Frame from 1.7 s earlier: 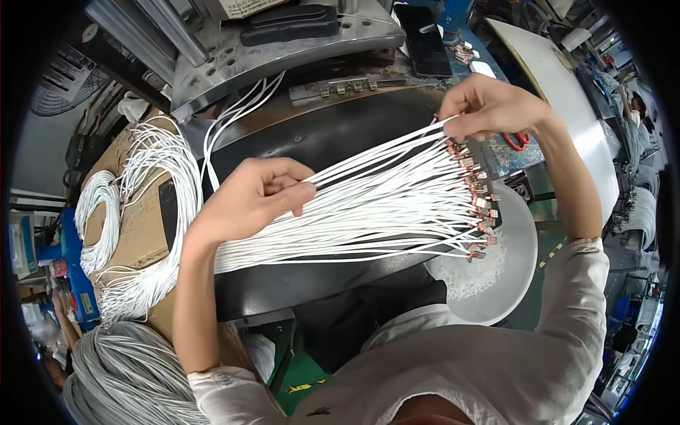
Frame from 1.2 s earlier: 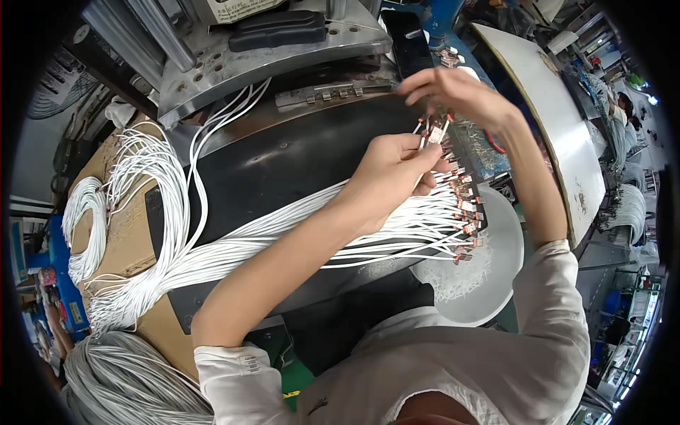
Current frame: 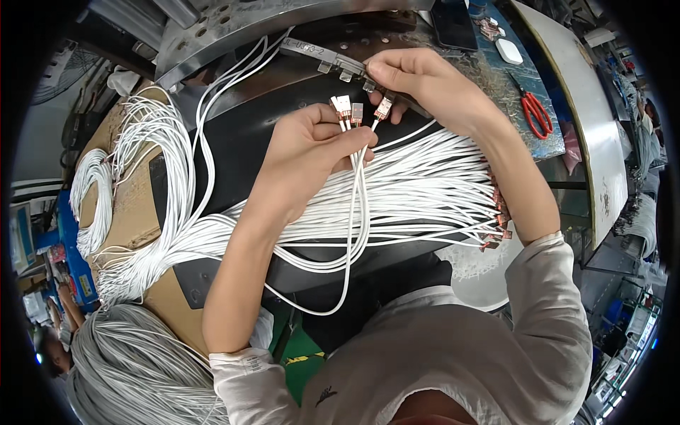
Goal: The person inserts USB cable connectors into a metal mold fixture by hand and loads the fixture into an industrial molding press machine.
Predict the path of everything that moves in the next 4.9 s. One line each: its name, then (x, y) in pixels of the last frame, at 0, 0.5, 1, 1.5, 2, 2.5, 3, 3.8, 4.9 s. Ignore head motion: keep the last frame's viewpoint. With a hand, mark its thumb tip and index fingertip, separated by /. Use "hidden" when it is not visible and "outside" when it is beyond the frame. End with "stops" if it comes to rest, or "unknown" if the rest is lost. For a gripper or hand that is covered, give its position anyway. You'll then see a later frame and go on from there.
metal mold fixture bar: (351, 67) (340, 77) (342, 93) (360, 86) (357, 92) (370, 88) (370, 88) (365, 91) hidden
metal mold fixture bar: hidden hidden hidden hidden hidden hidden (318, 5) (352, 46) (352, 46)
bunch of four white USB cables: (358, 218) (364, 217) (373, 215) (379, 209) (388, 188) (391, 189) (391, 189) (388, 165) (304, 142)
left hand: (372, 131)/(365, 128) (365, 120)/(365, 124) (365, 130)/(365, 127) (365, 130)/(365, 123) (327, 108)/(313, 124) (296, 44)/(299, 17) (317, 80)/(308, 80) (424, 195)/(405, 148) (330, 40)/(302, 47)
right hand: (366, 66)/(359, 84) (362, 79)/(352, 89) (368, 95)/(361, 94) (378, 108)/(371, 94) (388, 108)/(373, 79) outside outside (424, 73)/(418, 66) outside

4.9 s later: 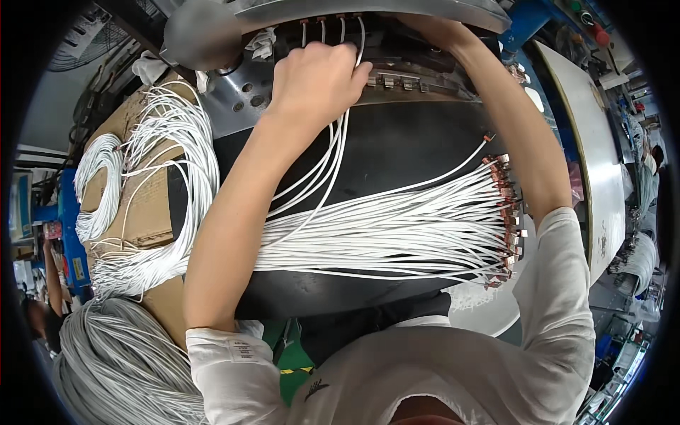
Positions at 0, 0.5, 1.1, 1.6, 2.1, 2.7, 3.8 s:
bunch of four white USB cables: (327, 165) (328, 153) (328, 153) (328, 153) (234, 122) (231, 108) (231, 108)
bunch of four white USB cables: hidden hidden hidden hidden hidden (354, 194) (378, 158)
left hand: (370, 69)/(340, 71) (347, 385)/(364, 348) (276, 308)/(282, 300) (359, 369)/(366, 328) (268, 144)/(258, 124) (338, 221)/(329, 201) (315, 169)/(315, 157)
right hand: (389, 1)/outside (456, 358)/(429, 346) (454, 272)/(430, 268) (402, 321)/(390, 311) (407, 165)/(396, 125) (421, 146)/(400, 134) (460, 155)/(451, 125)

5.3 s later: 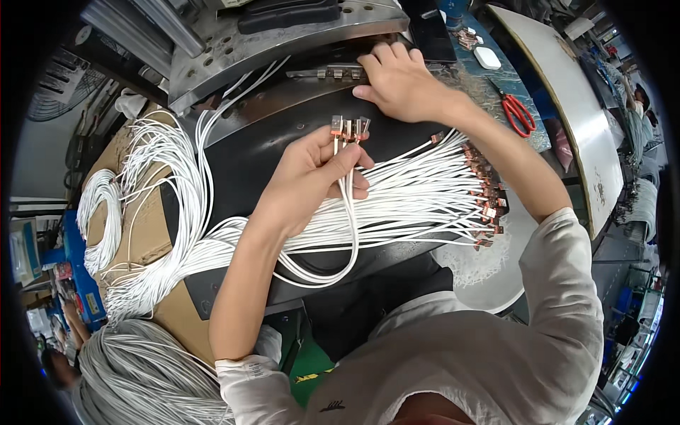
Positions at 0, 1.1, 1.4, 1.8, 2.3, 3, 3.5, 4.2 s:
metal mold fixture bar: hidden hidden hidden hidden hidden hidden (288, 36) (343, 67)
metal mold fixture bar: (344, 73) (333, 107) (339, 109) (350, 110) (359, 105) stops
bunch of four white USB cables: (351, 218) (364, 220) (372, 219) (380, 218) (375, 216) (386, 181) stops
left hand: (359, 146)/(366, 146) (368, 148)/(365, 145) (356, 141)/(356, 139) (359, 153)/(358, 148) (366, 153)/(361, 145) (286, 69)/(286, 57) (302, 73)/(293, 73) (334, 214)/(316, 182)
right hand: (359, 83)/(362, 50) (360, 100)/(351, 111) (360, 109)/(351, 113) (366, 132)/(356, 111) (372, 128)/(360, 109) outside (323, 19)/(323, 7) (431, 83)/(428, 78)

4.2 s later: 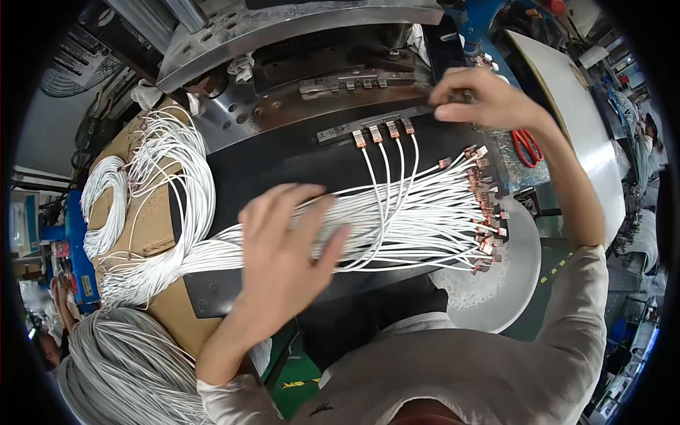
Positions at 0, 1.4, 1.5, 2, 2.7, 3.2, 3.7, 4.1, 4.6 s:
bunch of four white USB cables: (391, 202) (304, 98) (318, 152) (318, 152) (318, 152) (244, 123) stops
bunch of four white USB cables: hidden hidden hidden hidden hidden hidden (346, 160) (364, 176) (348, 162)
left hand: (339, 231)/(324, 197) (333, 115)/(310, 100) (367, 235)/(353, 200) (279, 303)/(307, 300) (363, 357)/(366, 345) (263, 159)/(258, 140) (308, 184)/(303, 168) (314, 194)/(315, 178) (288, 173)/(285, 158)
right hand: (445, 109)/(443, 103) (370, 121)/(348, 94) (450, 302)/(413, 281) (454, 258)/(433, 250) (400, 332)/(382, 327) (447, 161)/(444, 152) (398, 175)/(387, 156) (428, 188)/(412, 163) (431, 179)/(430, 167)

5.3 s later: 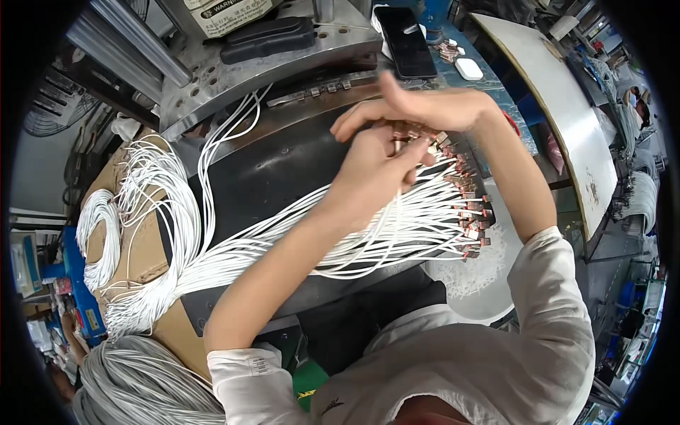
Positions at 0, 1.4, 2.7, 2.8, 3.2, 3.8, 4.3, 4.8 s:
metal mold fixture bar: (324, 90) (330, 106) (338, 138) (340, 126) (346, 133) (356, 124) (352, 120) (352, 120)
metal mold fixture bar: hidden hidden hidden hidden hidden (276, 49) (303, 68) (331, 90)
bunch of four white USB cables: (212, 143) (212, 143) (212, 143) (212, 143) (212, 143) (212, 143) (221, 143) (185, 154)
bunch of four white USB cables: (388, 207) (353, 233) (362, 232) (362, 231) (364, 227) (382, 201) (378, 195) (378, 195)
left hand: (428, 138)/(436, 144) (354, 166)/(356, 159) (349, 159)/(350, 166) (352, 161)/(352, 170) (341, 148)/(345, 165) (316, 151)/(307, 168) (286, 82)/(287, 66) (125, 192)/(119, 183)
right hand: (368, 98)/(346, 137) (344, 116)/(342, 125) (357, 154)/(348, 138) (357, 151)/(349, 132) (362, 149)/(351, 133) (366, 127)/(356, 113) (307, 33)/(306, 19) (376, 82)/(377, 68)

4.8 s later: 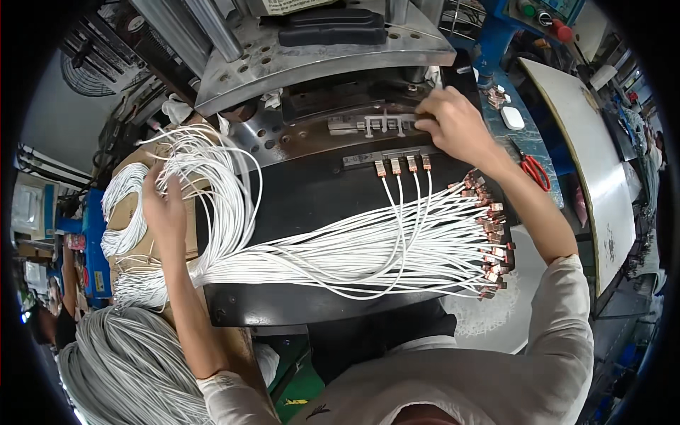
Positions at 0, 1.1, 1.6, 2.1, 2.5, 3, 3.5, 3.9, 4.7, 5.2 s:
bunch of four white USB cables: (409, 225) (343, 187) (335, 188) (335, 180) stops
bunch of four white USB cables: hidden hidden hidden hidden hidden hidden hidden (377, 222) (351, 147) (431, 196)
left hand: (170, 176)/(165, 166) (378, 120)/(364, 122) (354, 116)/(337, 116) (348, 361)/(361, 317) (302, 325)/(307, 319) (299, 324)/(302, 317) (344, 212)/(361, 187) (330, 242)/(329, 225) (274, 177)/(286, 181) (460, 190)/(461, 193)
right hand: (423, 121)/(425, 107) (381, 65)/(379, 58) (382, 64)/(376, 47) (464, 368)/(422, 355) (480, 299)/(458, 300) (454, 287)/(430, 280) (418, 214)/(414, 203) (450, 181)/(455, 180) (421, 180)/(420, 171) (469, 147)/(464, 152)

